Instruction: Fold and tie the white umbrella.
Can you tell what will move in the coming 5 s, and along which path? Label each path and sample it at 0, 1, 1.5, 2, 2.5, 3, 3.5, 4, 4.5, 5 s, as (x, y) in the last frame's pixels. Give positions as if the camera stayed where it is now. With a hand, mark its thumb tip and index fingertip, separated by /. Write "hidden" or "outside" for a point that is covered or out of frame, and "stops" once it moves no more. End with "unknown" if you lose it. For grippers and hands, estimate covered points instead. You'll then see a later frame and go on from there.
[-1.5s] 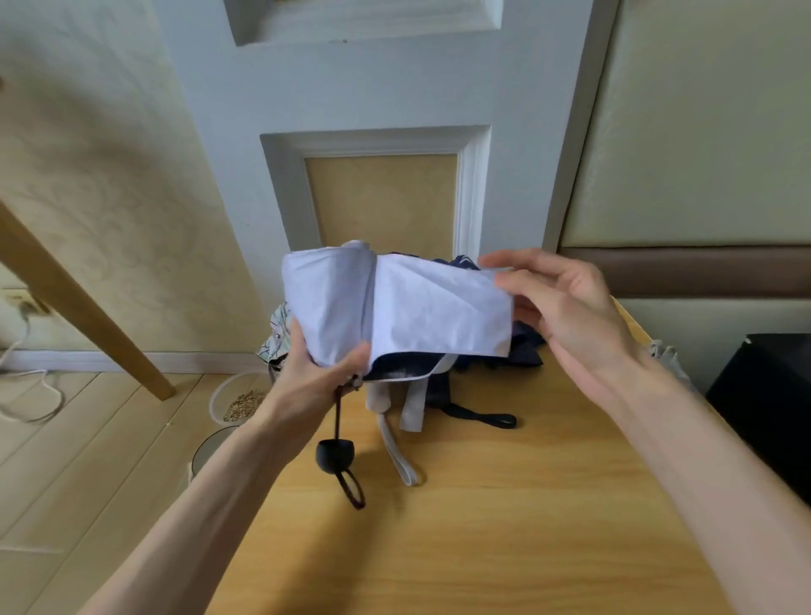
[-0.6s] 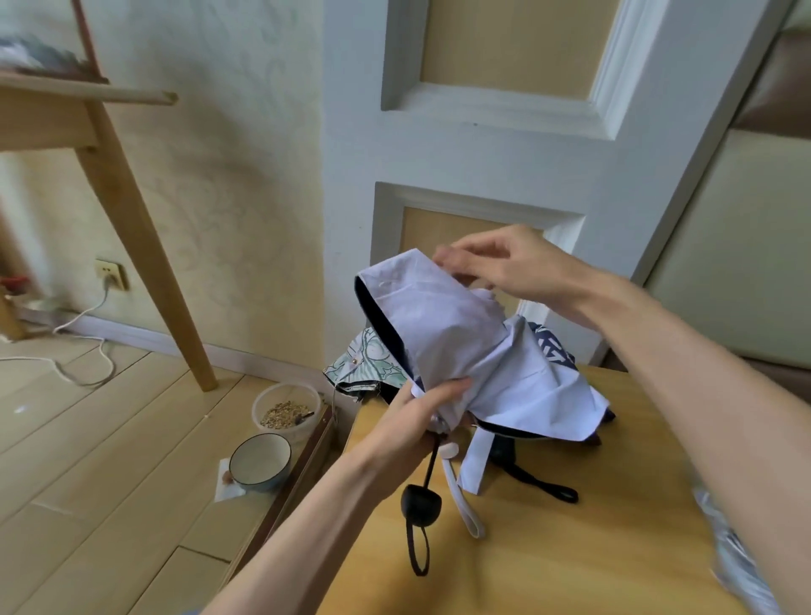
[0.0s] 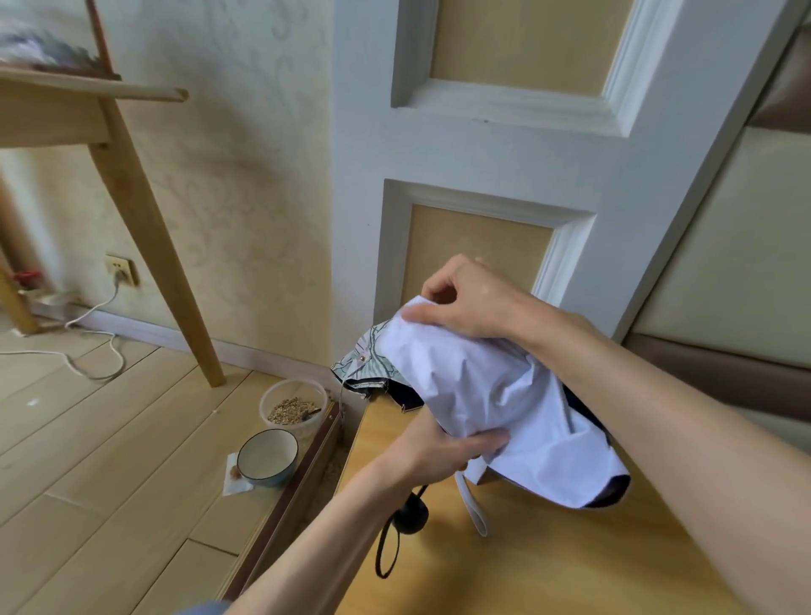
white folding umbrella: (488, 393) (489, 390) (513, 407) (496, 391) (486, 387) (497, 393) (493, 401) (498, 391) (512, 413) (497, 408)
left hand: (501, 439)/(496, 430) (446, 349)/(461, 345) (543, 433)/(461, 315) (511, 426)/(473, 347) (500, 407)/(457, 348) (504, 413)/(459, 347) unknown
right hand: (405, 310)/(445, 322) (460, 323)/(472, 336) (455, 330)/(476, 346) (472, 283)/(473, 304) (515, 352)/(524, 350) (526, 345)/(533, 354) (467, 327)/(481, 336) (504, 321)/(492, 323) (491, 346)/(497, 343) (467, 335)/(483, 343)

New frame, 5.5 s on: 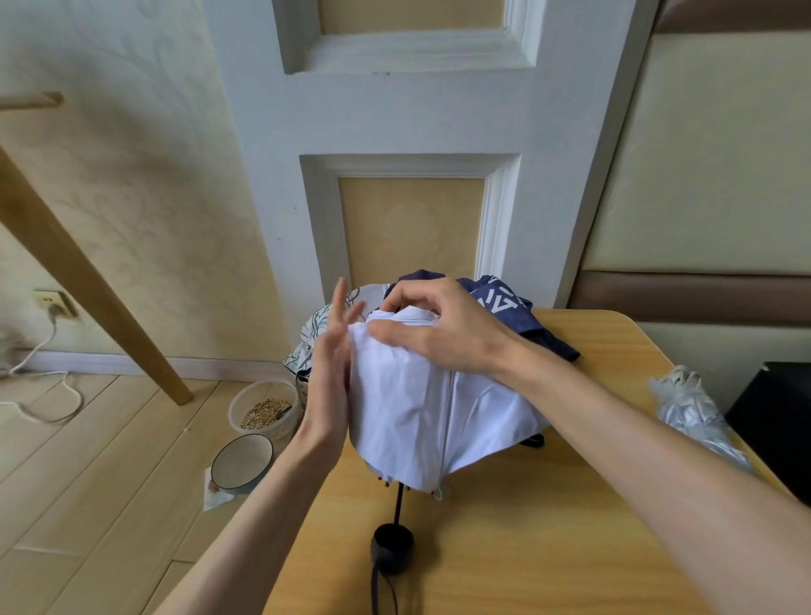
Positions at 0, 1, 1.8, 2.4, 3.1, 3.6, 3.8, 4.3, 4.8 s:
white folding umbrella: (416, 399) (406, 349) (401, 343) (403, 341) (407, 340) (403, 340) (403, 342) stops
left hand: (359, 321)/(351, 280) (434, 377)/(411, 341) (416, 364)/(388, 340) (418, 367)/(362, 326) (415, 369)/(357, 330) (411, 370)/(367, 307) (409, 372)/(371, 311) (400, 368)/(357, 307) (404, 365)/(357, 317)
right hand: (373, 325)/(385, 327) (433, 310)/(423, 269) (530, 345)/(536, 344) (543, 353)/(552, 333) (566, 347)/(581, 340) (515, 372)/(504, 353) (506, 381)/(524, 403) (538, 361)/(535, 349) (547, 333)/(512, 319)

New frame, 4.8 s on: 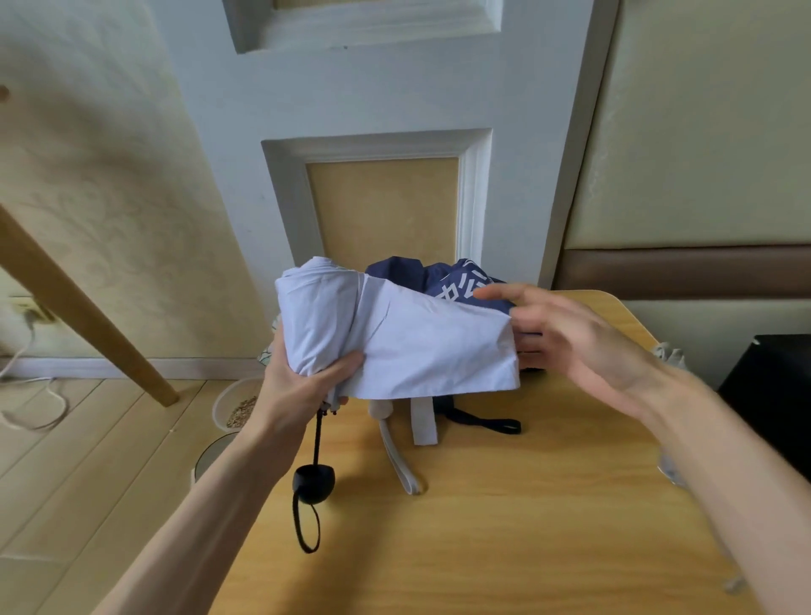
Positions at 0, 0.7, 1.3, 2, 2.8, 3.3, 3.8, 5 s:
white folding umbrella: (357, 332) (363, 328) (388, 350) (381, 342) (366, 355) (379, 359) (368, 345) (370, 335)
left hand: (365, 355)/(318, 307) (386, 356)/(303, 300) (424, 376)/(409, 355) (363, 338)/(397, 347) (409, 387)/(373, 295) (412, 380)/(397, 377) (361, 352)/(383, 358) (374, 340)/(402, 347)
right hand: (513, 315)/(476, 302) (493, 305)/(489, 324) (340, 286)/(345, 303) (365, 292)/(395, 295) (328, 290)/(366, 302) (343, 284)/(389, 295) (424, 341)/(421, 305) (412, 395)/(424, 306)

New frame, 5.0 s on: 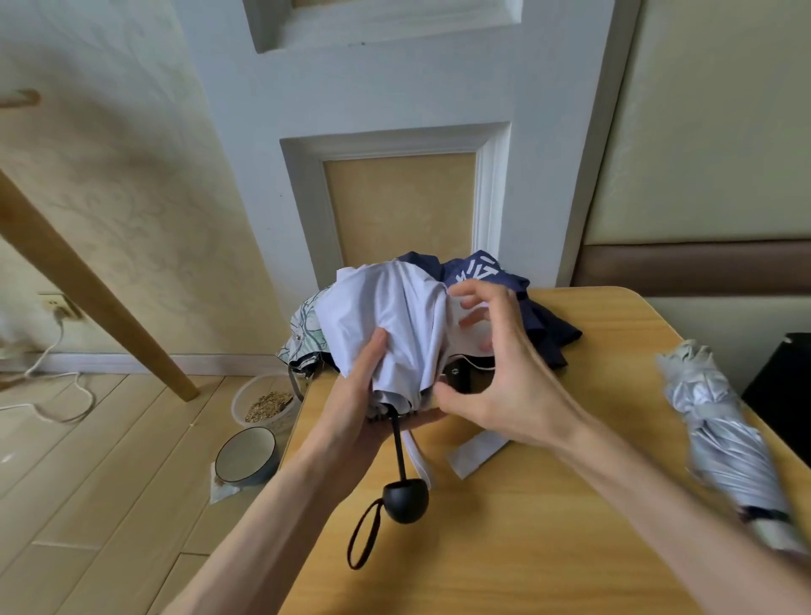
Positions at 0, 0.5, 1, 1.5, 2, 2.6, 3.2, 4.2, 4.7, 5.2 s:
white folding umbrella: (390, 330) (386, 331) (385, 331) (384, 323) (372, 321) (371, 322) (368, 319) (359, 326) (359, 321) (371, 322)
left hand: (394, 334)/(421, 342) (385, 335)/(401, 343) (396, 335)/(417, 339) (410, 364)/(393, 338) (385, 355)/(378, 342) (372, 354)/(356, 344) (384, 351)/(353, 340) (368, 351)/(333, 339) (362, 346)/(332, 330) (370, 347)/(348, 319)
right hand: (432, 390)/(444, 301) (496, 323)/(478, 304) (435, 357)/(442, 330) (503, 328)/(487, 297) (494, 330)/(475, 299) (511, 330)/(506, 306) (547, 292)/(539, 277) (522, 329)/(514, 307) (496, 377)/(476, 318) (486, 363)/(517, 382)

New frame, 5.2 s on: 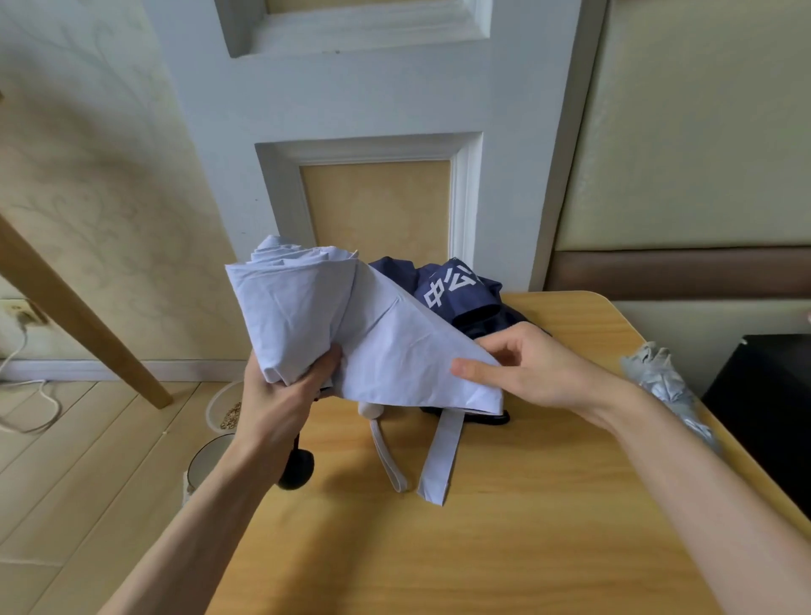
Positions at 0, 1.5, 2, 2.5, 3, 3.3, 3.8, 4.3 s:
white folding umbrella: (340, 327) (341, 324) (345, 333) (336, 319) (350, 339) (350, 334) (363, 339) (377, 351)
left hand: (340, 352)/(318, 324) (342, 349)/(307, 321) (357, 403)/(364, 348) (359, 356)/(374, 341) (315, 311)/(369, 321) (302, 323)/(346, 338) (391, 366)/(335, 278) (399, 376)/(381, 339)
right hand: (452, 367)/(483, 385) (463, 331)/(466, 340) (333, 272)/(310, 271) (279, 254)/(279, 230) (319, 298)/(345, 285) (322, 294)/(352, 279) (306, 271)/(354, 276) (346, 278)/(366, 281)

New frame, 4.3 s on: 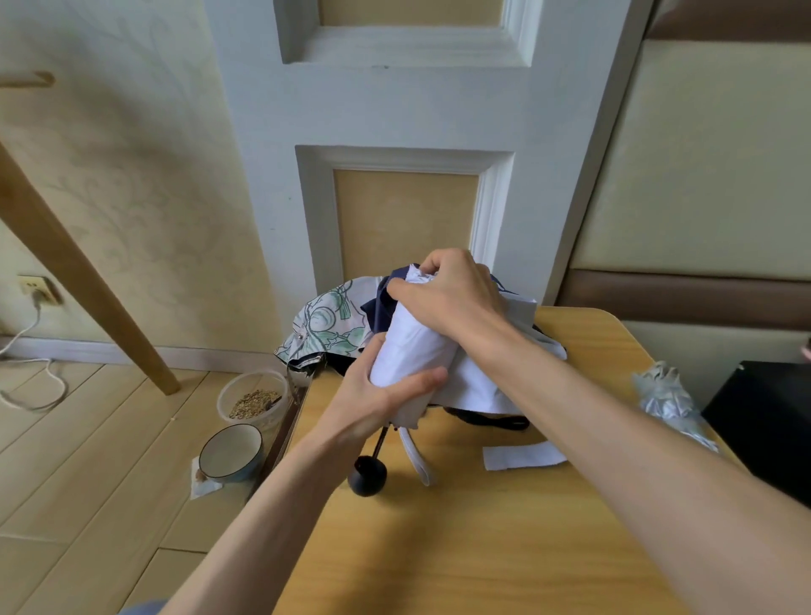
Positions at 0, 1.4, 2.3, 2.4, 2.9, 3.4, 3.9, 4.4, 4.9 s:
white folding umbrella: (421, 353) (390, 328) (391, 321) (389, 321) (391, 323) (397, 324) (396, 323) (440, 327) (464, 341)
left hand: (446, 376)/(423, 341) (365, 338)/(351, 344) (365, 325)/(355, 330) (364, 324)/(355, 327) (366, 329)/(357, 330) (375, 334)/(366, 335) (379, 332)/(364, 326) (472, 392)/(412, 310) (429, 360)/(423, 328)
right hand: (395, 283)/(412, 286) (521, 334)/(514, 339) (525, 334)/(509, 342) (517, 336)/(507, 341) (507, 343)/(499, 336) (496, 349)/(495, 320) (504, 331)/(519, 308) (418, 345)/(457, 310) (453, 353)/(490, 300)

